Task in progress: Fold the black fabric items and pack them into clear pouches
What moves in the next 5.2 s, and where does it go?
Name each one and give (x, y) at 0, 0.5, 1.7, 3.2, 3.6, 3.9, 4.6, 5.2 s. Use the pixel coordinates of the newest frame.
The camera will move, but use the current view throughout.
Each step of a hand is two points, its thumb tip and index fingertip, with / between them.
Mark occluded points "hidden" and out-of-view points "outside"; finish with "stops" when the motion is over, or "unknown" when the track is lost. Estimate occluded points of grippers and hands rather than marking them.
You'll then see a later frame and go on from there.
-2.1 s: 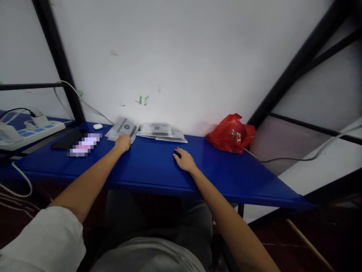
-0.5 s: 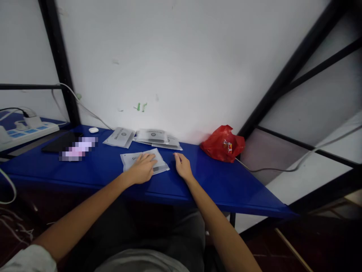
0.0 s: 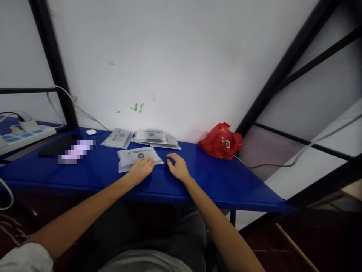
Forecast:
frosted plastic pouch with logo: (140, 158) (141, 154) (148, 153) (151, 168) (152, 173) (139, 162) (113, 154) (105, 155)
left hand: (149, 165)/(151, 168) (148, 163)/(151, 163) (150, 160)/(151, 162) (144, 156)/(142, 153) (134, 157)/(133, 159) (117, 148)/(121, 148) (133, 158)/(134, 155) (146, 155)/(144, 152)
right hand: (168, 160)/(164, 158) (161, 163)/(159, 163) (160, 163)/(157, 164) (156, 167)/(155, 162) (159, 167)/(157, 164) (175, 165)/(174, 166) (177, 165)/(177, 167) (185, 161)/(186, 158)

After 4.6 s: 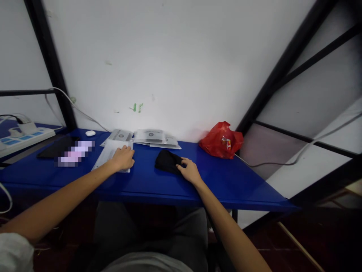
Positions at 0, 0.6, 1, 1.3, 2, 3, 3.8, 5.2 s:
frosted plastic pouch with logo: (113, 155) (105, 156) stops
black fabric garment: (168, 161) (167, 161) (167, 161) (167, 161) (167, 161) (167, 161) (167, 161) (161, 158)
left hand: (133, 158)/(134, 155) (146, 156)/(144, 152) (145, 157)/(144, 154) (145, 156)/(144, 154) (145, 157)/(143, 153) (144, 157)/(143, 153) (143, 157)/(143, 154) (168, 168)/(170, 168)
right hand: (177, 165)/(177, 166) (186, 161)/(186, 157) stops

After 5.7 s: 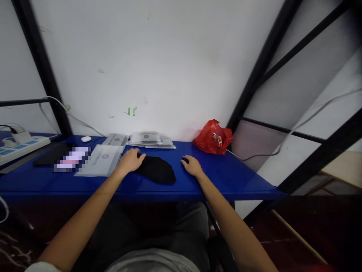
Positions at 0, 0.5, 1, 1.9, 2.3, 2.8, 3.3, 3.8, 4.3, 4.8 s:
black fabric garment: (155, 168) (155, 166) (160, 164) (161, 163) (162, 159) (162, 160) (158, 165) (159, 160) (161, 179) (158, 165)
left hand: (143, 154)/(139, 152) (143, 158)/(143, 158) (144, 161)/(144, 161) (140, 157)/(139, 156) (141, 150)/(140, 150) (139, 148)/(138, 150) (144, 170)/(143, 165) (141, 159)/(140, 158) (145, 163)/(144, 163) (146, 165)/(144, 161)
right hand: (183, 160)/(182, 156) (164, 172)/(163, 167) (176, 162)/(175, 161) (174, 160)/(173, 158) (177, 154)/(174, 152) (178, 160)/(180, 159) (173, 170)/(171, 162) (175, 160)/(172, 159) (174, 164)/(177, 167) (172, 162)/(168, 158)

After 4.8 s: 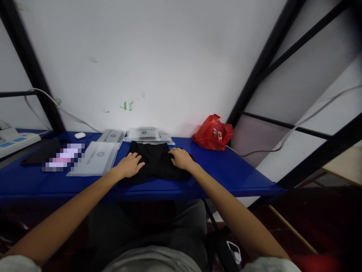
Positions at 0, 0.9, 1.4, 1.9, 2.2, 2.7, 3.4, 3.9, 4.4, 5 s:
right hand: (171, 160)/(167, 155) (188, 144)/(187, 148) (185, 158)/(183, 156) unknown

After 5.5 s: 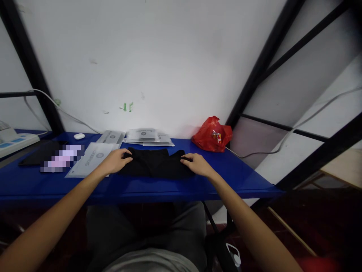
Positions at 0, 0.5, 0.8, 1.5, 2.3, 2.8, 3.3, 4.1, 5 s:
left hand: (131, 158)/(132, 156) (136, 165)/(138, 159) (128, 173)/(135, 167) (124, 162)/(126, 164) (134, 165)/(133, 159) (138, 172)/(132, 172) (120, 148)/(119, 146) (158, 168)/(158, 162) (148, 160)/(143, 161)
right hand: (182, 160)/(179, 159) (179, 167)/(179, 164) (185, 178)/(181, 170) (186, 166)/(185, 170) (175, 163)/(173, 158) (182, 161)/(179, 156) (180, 158)/(177, 157) (170, 168)/(167, 161) (155, 169)/(151, 163)

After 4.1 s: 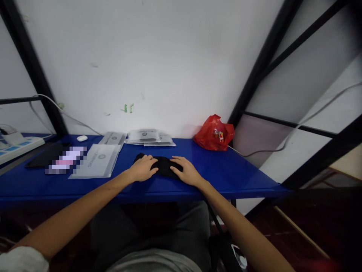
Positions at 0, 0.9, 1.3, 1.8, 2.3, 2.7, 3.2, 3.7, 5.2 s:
frosted plastic pouch with logo: (97, 161) (97, 161) (97, 161) (97, 161) (97, 161) (97, 161) (92, 160) (107, 164) (147, 157)
black fabric garment: (161, 165) (157, 164) (152, 163) (149, 160) (149, 160) (147, 159) (142, 159) (161, 159) (187, 165)
left hand: (159, 169)/(159, 162) (149, 161)/(144, 161) (135, 155)/(133, 152) (154, 166)/(152, 161) (146, 161)/(145, 157) (141, 161)/(143, 158) (117, 162)/(115, 161) (122, 172)/(125, 172) (137, 160)/(142, 158)
right hand: (171, 168)/(168, 161) (156, 169)/(152, 164) (170, 170)/(168, 163) (172, 171)/(171, 165) (158, 171)/(154, 162) (155, 164)/(152, 158) (140, 161)/(138, 155) (157, 160)/(157, 157) (184, 168)/(189, 169)

